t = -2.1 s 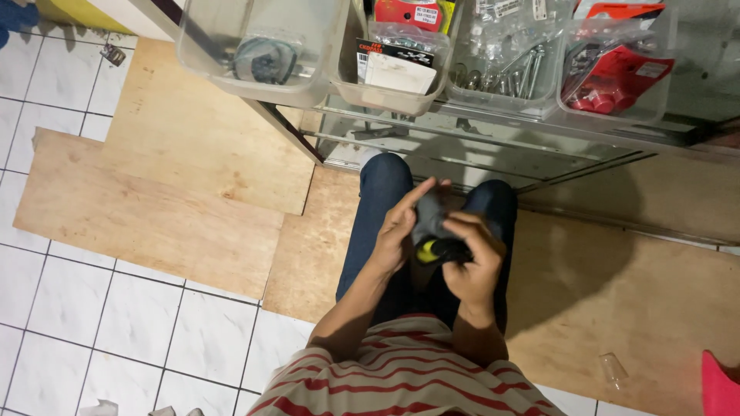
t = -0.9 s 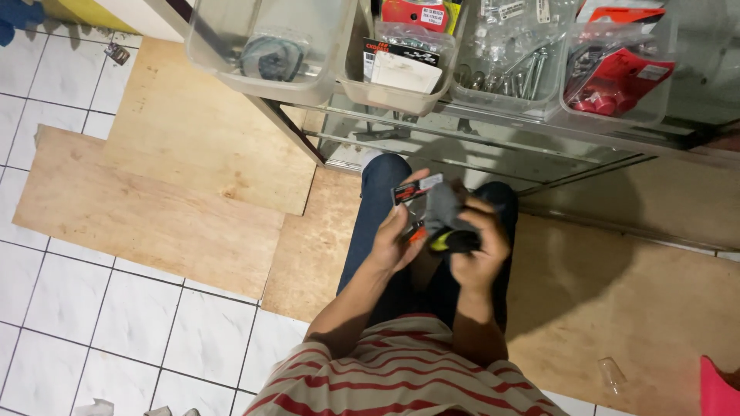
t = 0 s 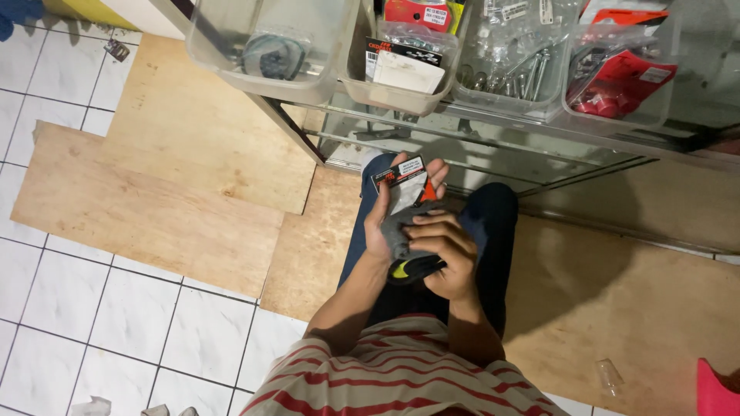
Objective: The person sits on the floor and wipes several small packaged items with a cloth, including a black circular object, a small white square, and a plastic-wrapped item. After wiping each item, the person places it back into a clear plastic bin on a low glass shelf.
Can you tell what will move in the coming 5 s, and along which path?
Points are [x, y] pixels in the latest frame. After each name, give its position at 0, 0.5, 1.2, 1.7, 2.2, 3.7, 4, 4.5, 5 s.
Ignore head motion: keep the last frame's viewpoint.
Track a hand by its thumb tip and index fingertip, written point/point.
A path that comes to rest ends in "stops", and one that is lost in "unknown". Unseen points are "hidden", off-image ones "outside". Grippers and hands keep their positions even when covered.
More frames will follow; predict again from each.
gray cloth with black and yellow trim: [409, 243] [446, 229] [452, 227] [439, 265] [407, 279] [419, 284] [475, 245] [442, 295] [432, 256]
small black, white and orange carded package: [405, 190] [408, 199] [417, 203] [410, 198] [417, 199] [428, 201] [421, 205] [429, 205] [425, 199]
left hand: [380, 182]/[406, 152] [387, 191]/[408, 156] [395, 196]/[429, 160] [379, 186]/[417, 154] [385, 188]/[425, 159] [394, 192]/[430, 162] [387, 192]/[426, 159] [395, 195]/[431, 166] [397, 200]/[432, 169]
right hand: [415, 249]/[417, 241] [456, 243]/[460, 225] [464, 241]/[470, 223] [468, 290]/[448, 255] [442, 293]/[427, 269] [461, 304]/[439, 273] [500, 267]/[490, 243] [493, 304]/[463, 283] [450, 279]/[448, 254]

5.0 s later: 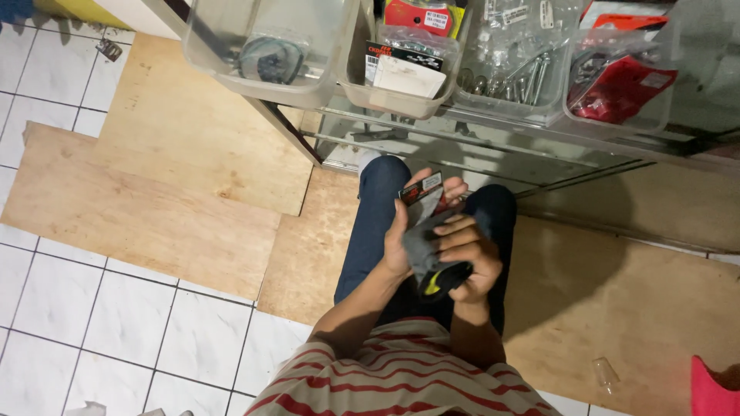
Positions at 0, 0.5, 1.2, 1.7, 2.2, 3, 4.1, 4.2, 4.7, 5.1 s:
gray cloth with black and yellow trim: [430, 257] [485, 247] [452, 233] [426, 250] [453, 223] [470, 250] [467, 231] [444, 238] [462, 238] [480, 212]
small black, white and orange carded package: [423, 200] [430, 212] [422, 203] [416, 196] [409, 200] [440, 221] [432, 219] [432, 221] [429, 228] [432, 219]
left hand: [395, 200]/[431, 170] [400, 200]/[441, 174] [401, 204]/[438, 175] [397, 202]/[426, 163] [414, 208]/[422, 165] [442, 245]/[458, 210] [434, 245]/[452, 195] [437, 248]/[456, 200] [440, 248]/[459, 203] [432, 244]/[453, 199]
right hand: [448, 280]/[445, 255] [498, 279]/[493, 246] [459, 249]/[475, 217] [435, 258]/[434, 230] [460, 225]/[464, 207] [494, 243]/[496, 220] [485, 227]/[486, 209] [464, 233]/[465, 219] [480, 234]/[486, 217] [484, 210]/[491, 198]

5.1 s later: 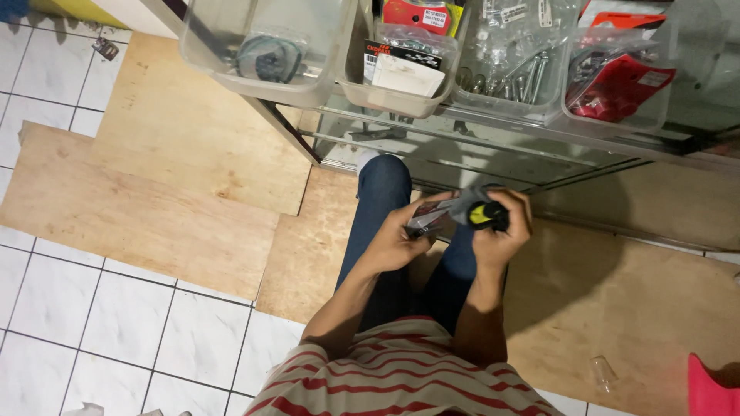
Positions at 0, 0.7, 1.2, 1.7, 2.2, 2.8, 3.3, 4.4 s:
gray cloth with black and yellow trim: [478, 209] [480, 212] [425, 251] [438, 232] [455, 214] [450, 214] [480, 216] [427, 214]
small black, white and orange carded package: [430, 216] [404, 187] [408, 185] [410, 181] [415, 192] [417, 187] [423, 196] [369, 167]
left hand: [429, 241]/[451, 196] [411, 207]/[405, 162] [410, 201]/[398, 153] [421, 198]/[426, 160] [427, 207]/[438, 171] [418, 194]/[440, 166] [414, 193]/[440, 171] [380, 168]/[383, 150]
right hand: [482, 207]/[489, 195] [479, 225]/[500, 203] [434, 259]/[433, 225] [443, 236]/[451, 208] [458, 229]/[474, 208] [462, 230]/[473, 208] [486, 238]/[492, 211] [435, 219]/[436, 199]

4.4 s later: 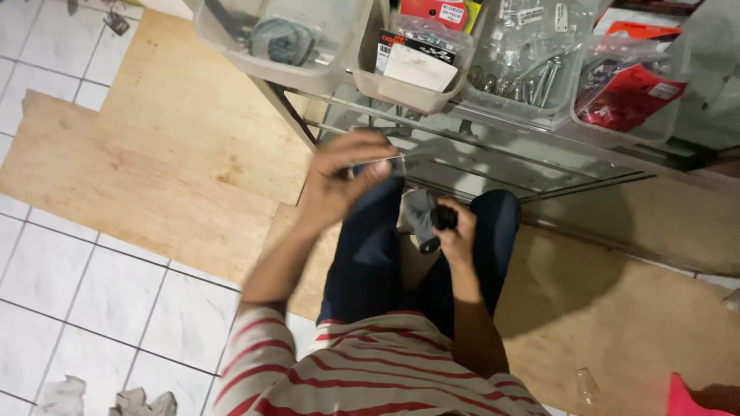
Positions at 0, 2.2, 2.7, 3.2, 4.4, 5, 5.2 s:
gray cloth with black and yellow trim: [425, 218] [419, 201] [420, 197] [419, 200] [413, 178] [424, 207] [428, 201]
black circular part in clear plastic bag: [281, 42] [284, 23] [224, 26] [275, 71] [363, 135] [391, 159] [389, 172]
left hand: [388, 169]/[393, 151] [302, 37]/[280, 21] [247, 25]/outside [271, 79]/[272, 66] [366, 146]/[368, 126] [380, 160]/[397, 140] [378, 162]/[406, 148]
right hand: [433, 224]/[435, 204] [423, 201]/[424, 188] [423, 199]/[426, 185] [422, 201]/[425, 187] [433, 180]/[439, 159] [439, 197]/[444, 194] [430, 195]/[436, 195]

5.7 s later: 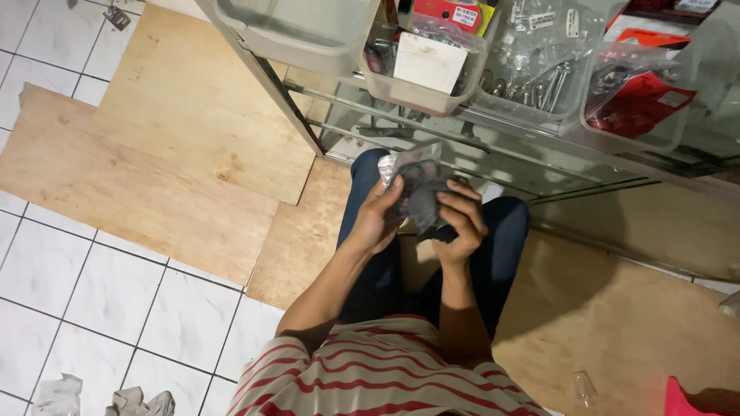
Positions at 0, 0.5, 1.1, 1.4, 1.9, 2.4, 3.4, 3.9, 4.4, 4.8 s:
gray cloth with black and yellow trim: [428, 209] [421, 214] [430, 213] [468, 194] [454, 195] [435, 202] [416, 220] [419, 220] [424, 224] [465, 198]
black circular part in clear plastic bag: [410, 177] [416, 183] [419, 194] [419, 205] [408, 198] [402, 178] [409, 180] [411, 180] [410, 179] [409, 191]
left hand: [399, 178]/[414, 157] [403, 185]/[420, 170] [409, 194]/[424, 183] [407, 201]/[422, 194] [391, 186]/[411, 178] [391, 177]/[405, 155] [400, 184]/[413, 164] [401, 186]/[415, 165] [403, 184]/[415, 165] [395, 187]/[411, 168]
right hand: [432, 206]/[440, 207] [427, 218]/[436, 212] [431, 223]/[446, 211] [477, 199]/[480, 190] [459, 200]/[461, 188] [437, 202]/[442, 200] [420, 220]/[427, 223] [425, 225]/[434, 221] [430, 230]/[446, 223] [471, 199]/[474, 195]

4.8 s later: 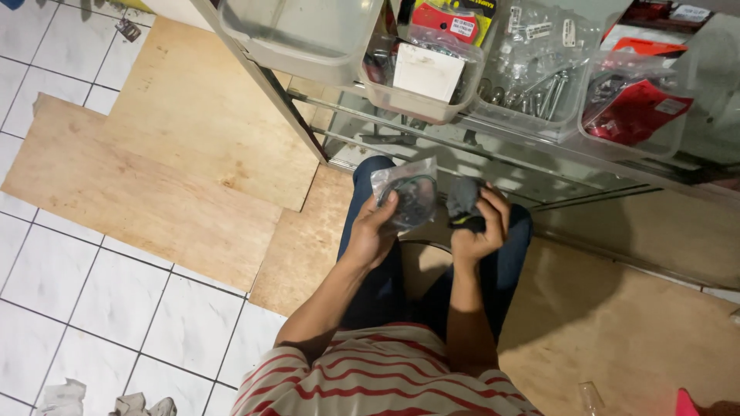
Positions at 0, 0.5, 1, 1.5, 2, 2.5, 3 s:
gray cloth with black and yellow trim: [464, 203] [449, 205] [431, 223] [422, 232] [429, 232] [441, 230] [489, 214]
black circular part in clear plastic bag: [407, 196] [405, 196] [413, 196] [412, 195] [417, 197] [417, 199] [419, 207]
left hand: [393, 192]/[409, 174] [394, 194]/[410, 178] [401, 199]/[418, 182] [405, 203]/[420, 185] [410, 204]/[421, 191] [413, 204]/[425, 189] [415, 212]/[427, 195]
right hand: [470, 204]/[472, 200] [452, 207]/[457, 207] [431, 229]/[442, 230] [422, 238]/[433, 237] [441, 231]/[450, 232] [452, 229]/[463, 225] [499, 216]/[500, 207]

